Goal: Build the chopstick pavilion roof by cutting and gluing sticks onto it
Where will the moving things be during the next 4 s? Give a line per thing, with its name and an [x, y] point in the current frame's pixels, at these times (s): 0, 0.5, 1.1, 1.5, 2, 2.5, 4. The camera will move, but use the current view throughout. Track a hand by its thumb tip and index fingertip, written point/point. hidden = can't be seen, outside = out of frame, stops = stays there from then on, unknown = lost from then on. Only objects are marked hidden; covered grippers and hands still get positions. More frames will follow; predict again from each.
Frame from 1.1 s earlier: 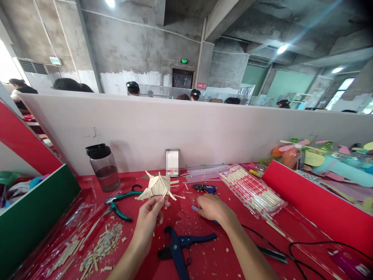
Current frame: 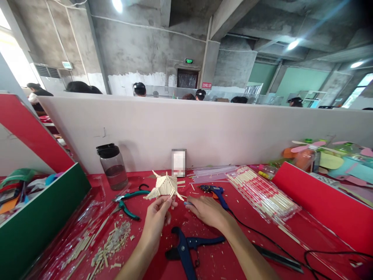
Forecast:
light blue pen: [191, 205] [202, 200] [197, 188] [191, 197] [187, 199] stops
small translucent blue pen cap: [187, 204] [187, 214] stops
right hand: [188, 208]/[188, 203] [202, 203]/[195, 200] [186, 188]/[183, 189] [181, 196]/[179, 197] [179, 200]/[175, 200] stops

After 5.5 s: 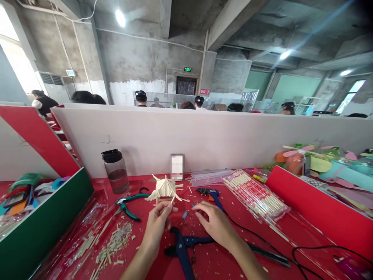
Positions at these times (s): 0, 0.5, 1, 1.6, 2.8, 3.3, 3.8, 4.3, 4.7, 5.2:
light blue pen: [194, 207] [206, 226] stops
dark blue pipe cutter: [182, 246] [182, 246] [182, 246] [180, 245] [187, 248] [183, 241] [193, 223] [193, 236] [191, 241] [190, 242]
short chopstick piece: [173, 201] [182, 230] [184, 247] [170, 241] [168, 248] [168, 241] [177, 219] [172, 207] [171, 201] [171, 200]
left hand: [174, 203]/[174, 208] [186, 233]/[185, 239] [189, 261]/[187, 233] [175, 257]/[175, 232] [170, 260]/[173, 238] [170, 253]/[172, 232] [180, 230]/[180, 214] [178, 214]/[172, 210] [175, 206]/[170, 205] [176, 205]/[172, 202]
right hand: [198, 213]/[190, 212] [184, 224]/[181, 229] [184, 237]/[182, 239] [185, 249]/[185, 227] [205, 277]/[191, 269] [200, 262]/[189, 247] [212, 244]/[199, 230] [209, 254]/[199, 237] [206, 263]/[196, 246] [206, 265]/[195, 247]

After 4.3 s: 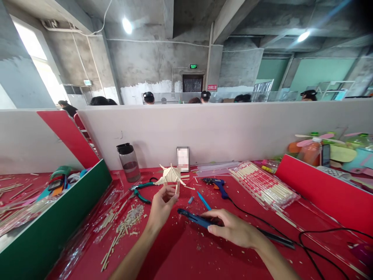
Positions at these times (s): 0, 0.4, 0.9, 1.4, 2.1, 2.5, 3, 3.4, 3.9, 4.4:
dark blue pipe cutter: [200, 221] [198, 226] [197, 226] [197, 226] [201, 219] [202, 206] [196, 196] [196, 200] stops
left hand: [181, 194]/[176, 191] [178, 187]/[175, 189] [180, 187]/[177, 186] [178, 186]/[176, 186] [179, 185]/[176, 186] [178, 185]/[176, 185] [178, 187]/[176, 187] [180, 191]/[177, 194] [181, 196]/[177, 197] [183, 197]/[175, 198]
right hand: [209, 227]/[202, 216] [207, 235]/[199, 223] [207, 236]/[198, 224] [207, 236]/[197, 225] [210, 227]/[203, 214] [208, 212]/[201, 206] [198, 202]/[197, 204] [200, 206]/[196, 205] [202, 208]/[199, 211] [201, 208]/[195, 206]

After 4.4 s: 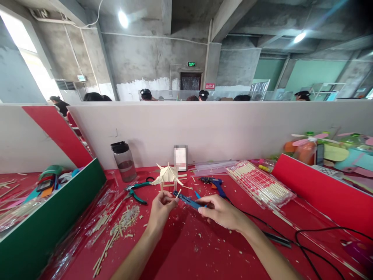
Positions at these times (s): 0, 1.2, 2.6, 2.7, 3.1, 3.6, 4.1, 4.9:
dark blue pipe cutter: [192, 203] [194, 205] [182, 213] [181, 213] [179, 216] [177, 218] [178, 219] [178, 222]
short chopstick piece: [178, 195] [180, 199] hidden hidden hidden hidden hidden [167, 201]
left hand: [180, 198]/[171, 199] [180, 206]/[174, 198] [169, 213]/[180, 208] [167, 213]/[179, 209] [167, 215]/[178, 212] [166, 217]/[174, 212] [165, 218]/[174, 213] [168, 202]/[168, 203]
right hand: [199, 209]/[193, 206] [202, 212]/[196, 208] [189, 214]/[198, 220] [188, 214]/[197, 220] [186, 216]/[197, 223] [185, 219]/[193, 225] [186, 220]/[194, 226] [181, 231]/[188, 214]

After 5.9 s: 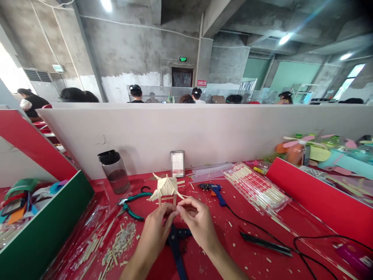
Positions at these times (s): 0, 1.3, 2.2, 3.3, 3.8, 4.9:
short chopstick piece: [177, 208] [175, 198] [173, 194] stops
left hand: [177, 210]/[178, 213] [176, 200]/[176, 206] [175, 195]/[176, 198] [173, 194]/[173, 199] stops
right hand: [178, 205]/[177, 207] [185, 184]/[182, 186] [179, 194]/[175, 189] [174, 190]/[176, 193] stops

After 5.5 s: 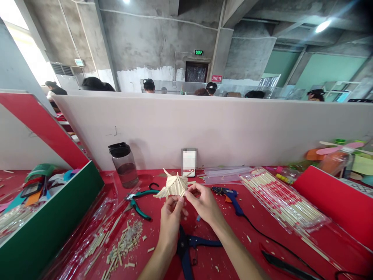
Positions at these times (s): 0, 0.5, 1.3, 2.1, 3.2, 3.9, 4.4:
left hand: [185, 197]/[183, 202] [189, 198]/[187, 204] [191, 199]/[188, 204] [190, 200]/[188, 204] [193, 200]/[190, 205] stops
right hand: [186, 192]/[187, 195] [189, 194]/[191, 196] [191, 195]/[192, 197] stops

